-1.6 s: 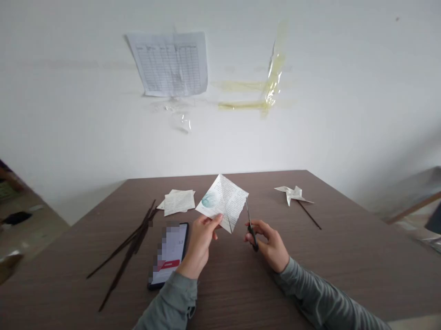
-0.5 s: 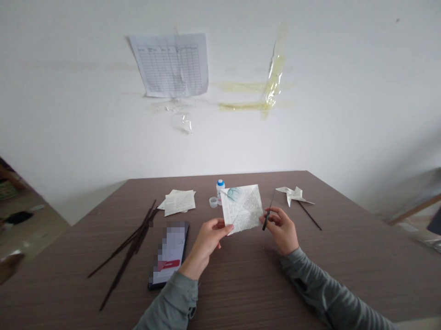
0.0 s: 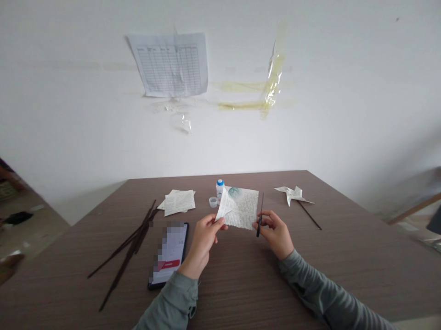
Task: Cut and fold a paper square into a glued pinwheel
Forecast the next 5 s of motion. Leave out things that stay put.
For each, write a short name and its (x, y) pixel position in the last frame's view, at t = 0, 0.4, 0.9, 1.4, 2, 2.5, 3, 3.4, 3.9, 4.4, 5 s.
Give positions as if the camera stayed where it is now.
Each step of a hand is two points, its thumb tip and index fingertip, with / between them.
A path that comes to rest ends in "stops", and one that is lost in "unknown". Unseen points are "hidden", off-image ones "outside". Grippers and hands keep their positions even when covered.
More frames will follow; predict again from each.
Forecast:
printed paper square with teal patch: (238, 207) (239, 205) (237, 212) (237, 210) (232, 204) (219, 198) (215, 197) stops
black-handled scissors: (260, 218) (262, 218) (262, 218) (260, 217) (257, 220) (246, 232) (242, 239) stops
left hand: (230, 217)/(224, 220) (238, 223)/(230, 224) (238, 223)/(229, 227) (243, 229)/(236, 227) (240, 225)/(230, 229) (228, 217)/(220, 223) (224, 215)/(218, 218) stops
right hand: (249, 220)/(256, 217) (252, 220)/(258, 217) (249, 218)/(257, 218) (247, 220)/(255, 216) (246, 222)/(251, 218) (239, 237)/(238, 234) (234, 248)/(236, 245) (233, 252)/(235, 246) stops

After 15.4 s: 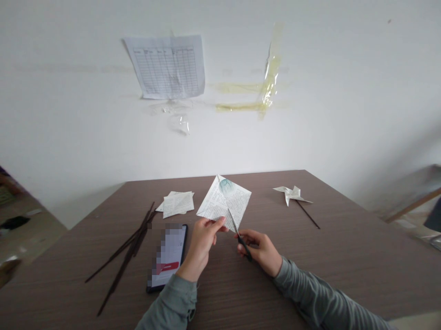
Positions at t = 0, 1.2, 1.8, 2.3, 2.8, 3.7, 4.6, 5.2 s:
printed paper square with teal patch: (224, 202) (225, 203) (225, 204) (225, 204) (222, 202) (232, 214) (235, 209) (235, 207)
black-handled scissors: (238, 235) (239, 235) (239, 236) (239, 236) (238, 237) (264, 213) (261, 215) (257, 217)
left hand: (231, 216)/(222, 223) (232, 218)/(224, 225) (231, 217)/(221, 226) (228, 215)/(219, 227) (226, 212)/(216, 224) (228, 223)/(226, 226) (230, 227)/(226, 227) (238, 226)/(232, 227)

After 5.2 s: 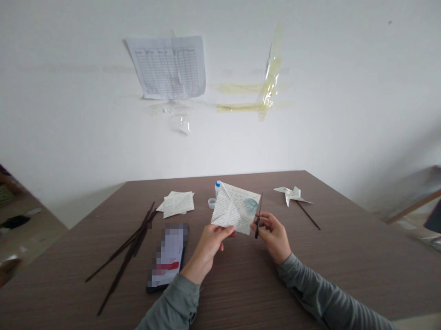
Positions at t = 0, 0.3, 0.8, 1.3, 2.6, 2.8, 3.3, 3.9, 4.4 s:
printed paper square with teal patch: (236, 208) (235, 212) (238, 210) (234, 207) (218, 197) stops
black-handled scissors: (258, 218) (259, 218) (260, 218) (258, 219) (241, 240) stops
left hand: (239, 227)/(233, 228) (238, 230)/(235, 229) (239, 229)/(233, 231) (235, 225)/(227, 229) (222, 214)/(215, 218) stops
right hand: (249, 224)/(255, 217) (248, 221)/(255, 216) (248, 219)/(256, 215) (248, 222)/(255, 217) (233, 249)/(240, 245) stops

